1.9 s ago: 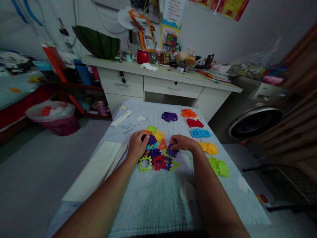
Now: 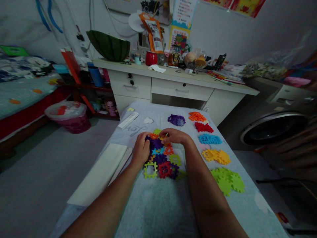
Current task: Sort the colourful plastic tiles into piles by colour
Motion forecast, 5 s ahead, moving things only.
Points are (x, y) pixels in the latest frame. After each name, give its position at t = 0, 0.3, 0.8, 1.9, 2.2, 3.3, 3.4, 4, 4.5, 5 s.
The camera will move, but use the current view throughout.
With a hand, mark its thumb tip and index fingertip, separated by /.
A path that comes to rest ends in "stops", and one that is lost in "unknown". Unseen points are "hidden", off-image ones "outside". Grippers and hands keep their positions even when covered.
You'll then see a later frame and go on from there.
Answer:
purple gear tile: (158, 143) (158, 143) (166, 132) (177, 120) hidden hidden hidden hidden hidden hidden
purple plastic tile: hidden hidden (148, 140) (150, 140) (150, 140) (150, 138) (150, 138) (172, 122) (172, 120) hidden
right hand: (162, 143)/(160, 138) (161, 147)/(160, 139) (170, 131)/(171, 128) (176, 124)/(175, 121) (163, 130)/(161, 129) (153, 141)/(151, 138) (153, 139)/(151, 138) (174, 125)/(174, 126) (172, 123)/(174, 121) (165, 132)/(164, 131)

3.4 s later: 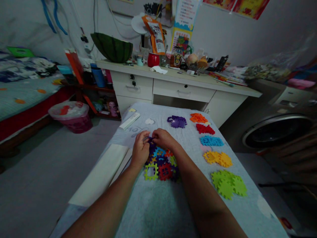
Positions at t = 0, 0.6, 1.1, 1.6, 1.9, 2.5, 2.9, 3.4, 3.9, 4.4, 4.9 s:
purple plastic tile: (151, 139) (174, 123) (173, 122) hidden hidden hidden hidden hidden hidden hidden hidden
purple plastic tile: hidden (154, 142) (154, 142) (154, 142) (153, 141) (157, 139) (176, 122) (179, 123) hidden hidden hidden
purple plastic tile: hidden hidden hidden hidden hidden (153, 149) (153, 149) (153, 149) (153, 149) (149, 149) (148, 142)
left hand: (147, 144)/(150, 133) (152, 144)/(154, 138) (152, 145)/(155, 138) (151, 145)/(155, 139) (149, 145)/(153, 138) (150, 138)/(152, 137) (153, 140)/(153, 136) (154, 141)/(153, 137) (148, 138)/(150, 136) (142, 135)/(146, 134) (142, 135)/(146, 134)
right hand: (155, 140)/(153, 139) (175, 126)/(175, 128) (174, 125)/(175, 122) (166, 133)/(165, 132) (157, 144)/(156, 140) (157, 140)/(154, 141) (179, 122)/(177, 126) (186, 126)/(184, 125) (179, 125)/(177, 124) (154, 155)/(151, 145) (153, 145)/(152, 147)

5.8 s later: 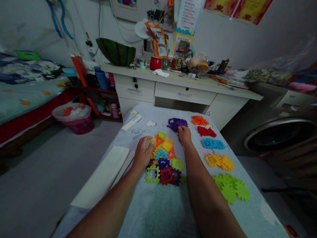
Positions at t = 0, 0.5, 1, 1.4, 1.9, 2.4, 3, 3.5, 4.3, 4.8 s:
lime green gear tile: (161, 136) (161, 136) (162, 134) (168, 129) (191, 146) (236, 174) (246, 192) (240, 188) stops
yellow gear tile: (167, 145) (167, 145) (167, 145) (167, 145) (167, 145) (167, 145) (167, 145) (167, 145) (169, 145) (209, 151)
left hand: (152, 142)/(152, 139) (157, 147)/(157, 141) (162, 153)/(161, 144) (161, 153)/(162, 144) (163, 154)/(162, 144) (166, 160)/(163, 149) (166, 159)/(162, 149) (162, 175)/(162, 149) (163, 182)/(163, 149) (163, 175)/(163, 149)
right hand: (179, 127)/(177, 130) (173, 129)/(172, 127) (165, 137)/(166, 134) (172, 129)/(174, 128) (196, 146)/(195, 143) (242, 177)/(242, 175) (251, 199)/(245, 193) (198, 176)/(194, 171) (173, 146)/(172, 143) (215, 152)/(211, 149)

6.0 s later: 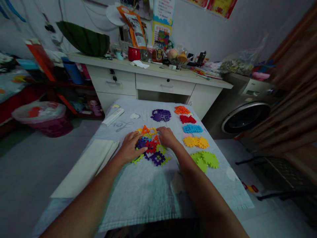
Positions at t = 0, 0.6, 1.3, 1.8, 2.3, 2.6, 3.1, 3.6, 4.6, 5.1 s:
yellow square frame tile: (154, 132) (153, 132) (153, 131) (178, 130) (188, 141) (188, 141) (188, 141) hidden hidden hidden
orange triangle tile: (145, 130) (145, 130) (145, 130) (145, 130) (145, 130) (145, 130) (146, 130) (145, 129) (180, 109) (178, 109)
right hand: (161, 136)/(157, 131) (153, 135)/(154, 129) (153, 134)/(154, 128) (176, 134)/(176, 126) (188, 146)/(186, 137) (178, 140)/(176, 133) (151, 132)/(147, 128) (149, 131)/(146, 129) (181, 109)/(181, 110) unknown

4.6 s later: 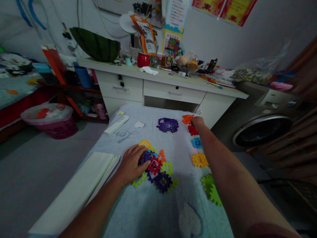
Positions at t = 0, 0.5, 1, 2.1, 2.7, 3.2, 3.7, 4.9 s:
orange triangle tile: (161, 155) (161, 155) (161, 155) (170, 147) (188, 120) (189, 120) (186, 120) hidden
red square window tile: (155, 166) (155, 165) (154, 166) (149, 161) (150, 159) (150, 159) (149, 160) (172, 148)
left hand: (149, 161)/(149, 150) (149, 161)/(149, 150) (149, 161)/(149, 151) (144, 158)/(147, 149) stops

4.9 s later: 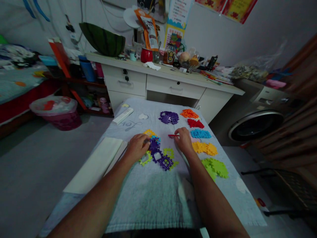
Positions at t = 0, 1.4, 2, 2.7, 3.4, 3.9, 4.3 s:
red square window tile: (173, 136) (196, 121) (198, 122) hidden hidden hidden hidden
purple square tile: (154, 145) (156, 143) (155, 143) (160, 138) (168, 116) stops
left hand: (149, 142)/(151, 141) (153, 145)/(153, 143) (145, 136)/(146, 133) (146, 139)/(148, 135) (147, 141)/(150, 138) (146, 141)/(150, 139) (144, 140)/(149, 138)
right hand: (176, 137)/(174, 135) (200, 124)/(199, 121) (180, 126)/(178, 123) (162, 144)/(159, 135) (171, 117)/(174, 113) (170, 117)/(172, 114) (158, 145)/(155, 137)

